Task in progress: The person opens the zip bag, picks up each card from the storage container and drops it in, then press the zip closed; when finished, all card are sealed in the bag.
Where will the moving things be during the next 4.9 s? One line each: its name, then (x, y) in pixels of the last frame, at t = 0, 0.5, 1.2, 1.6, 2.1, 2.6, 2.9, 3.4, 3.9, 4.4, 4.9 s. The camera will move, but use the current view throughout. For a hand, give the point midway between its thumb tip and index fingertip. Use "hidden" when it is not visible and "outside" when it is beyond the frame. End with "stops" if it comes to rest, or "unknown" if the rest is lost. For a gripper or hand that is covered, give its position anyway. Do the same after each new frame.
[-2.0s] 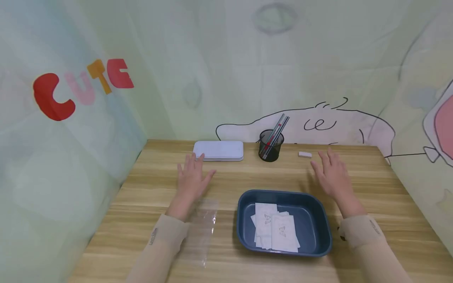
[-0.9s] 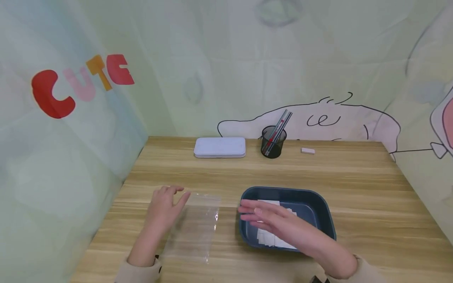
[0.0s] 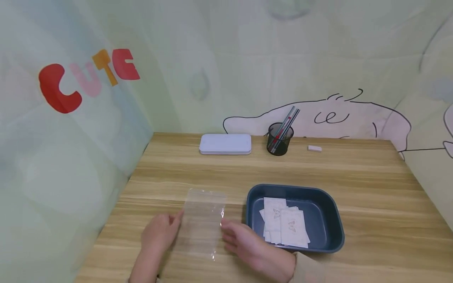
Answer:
clear plastic zip bag: (201, 223) (201, 223) (201, 224) (202, 225) (203, 227) (204, 228) (202, 231) (209, 215) (229, 212) (256, 225) (258, 221)
left hand: (172, 216) (174, 218) (173, 218) (173, 218) (176, 219) (181, 217) (180, 212) (178, 198) (195, 198) (223, 203) (229, 197)
right hand: (214, 222) (215, 223) (211, 224) (210, 222) (205, 226) (204, 223) (204, 225) (207, 225) (237, 213) (275, 209) (275, 223)

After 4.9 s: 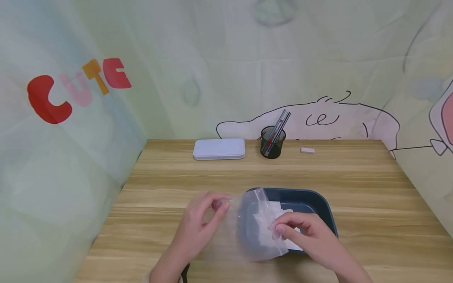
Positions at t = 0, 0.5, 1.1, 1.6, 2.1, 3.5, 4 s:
clear plastic zip bag: (248, 225) (269, 201) (260, 189) (254, 202) (238, 204) (241, 206) (237, 210)
left hand: (221, 201) (236, 209) (251, 221) (248, 224) (246, 228) (244, 232) (256, 238)
right hand: (267, 226) (275, 209) (251, 227) (251, 224) (248, 224) (257, 216) (253, 231)

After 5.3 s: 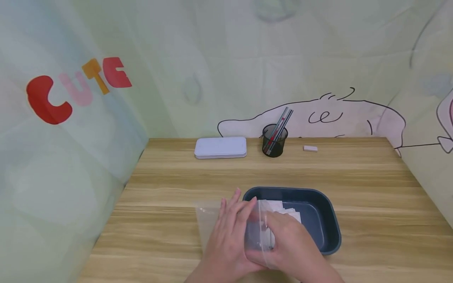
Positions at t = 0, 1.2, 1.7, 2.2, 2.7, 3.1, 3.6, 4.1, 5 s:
clear plastic zip bag: (234, 230) (223, 209) (218, 200) (221, 200) (222, 199) (223, 199) (224, 198) stops
white butterfly card: (292, 218) (292, 218) (292, 218) (286, 230) (285, 222) (284, 217) (281, 209) (283, 207) (264, 188)
left hand: (255, 230) (237, 207) (230, 197) (230, 198) (231, 197) (233, 197) (235, 195) (235, 195) (238, 190)
right hand: (238, 232) (268, 202) (280, 221) (278, 220) (275, 214) (277, 206) (278, 199) (282, 193) (277, 181)

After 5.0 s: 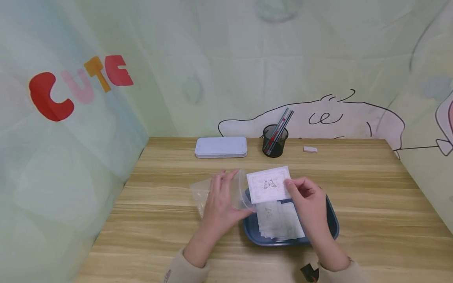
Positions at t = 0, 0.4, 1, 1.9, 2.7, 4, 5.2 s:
clear plastic zip bag: (222, 194) (223, 194) (229, 199) (232, 203) (221, 198) (218, 199) (218, 200)
white butterfly card: (269, 185) (256, 190) (247, 198) (221, 206) (200, 205) (197, 207) (196, 209)
white butterfly card: (267, 214) (267, 214) (267, 214) (267, 214) (267, 214) (271, 221) (277, 222)
left hand: (238, 189) (240, 189) (248, 194) (252, 198) (234, 192) (232, 194) (231, 194)
right hand: (277, 181) (261, 187) (246, 198) (245, 199) (264, 208) (266, 209) (277, 205)

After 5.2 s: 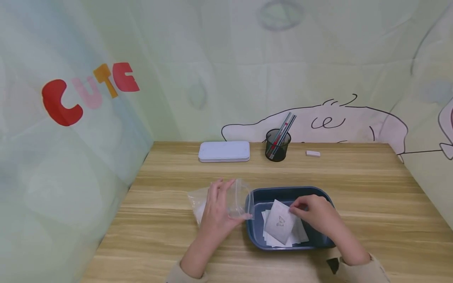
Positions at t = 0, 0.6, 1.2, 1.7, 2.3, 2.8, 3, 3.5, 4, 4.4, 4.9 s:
clear plastic zip bag: (222, 203) (220, 202) (221, 201) (223, 201) (228, 204) (229, 206) (230, 206) (230, 207) (221, 202) stops
white butterfly card: (280, 222) (276, 190) (269, 188) (256, 197) (245, 202) (242, 206) (240, 207) (213, 211) hidden hidden hidden
left hand: (235, 197) (234, 196) (235, 194) (236, 195) (242, 199) (245, 199) (246, 200) (246, 200) (235, 196) stops
right hand: (280, 208) (286, 188) (280, 191) (267, 200) (252, 206) (242, 211) (240, 212) (245, 205) (272, 200) (274, 219) (274, 219)

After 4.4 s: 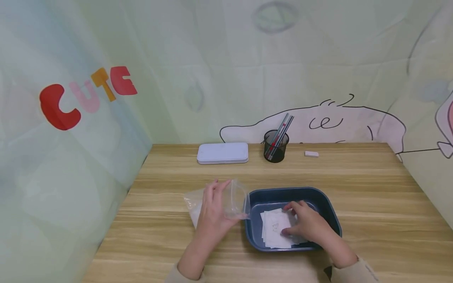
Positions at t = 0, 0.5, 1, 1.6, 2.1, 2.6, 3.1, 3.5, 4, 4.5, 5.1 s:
white butterfly card: (275, 227) (276, 224) (277, 222) (276, 214) (273, 195) (261, 192) (250, 196) (246, 198) (241, 202) (243, 202) (238, 206)
right hand: (273, 220) (273, 220) (276, 214) (280, 205) (285, 195) (275, 195) (262, 201) (256, 198) (245, 203) (246, 202) (238, 209)

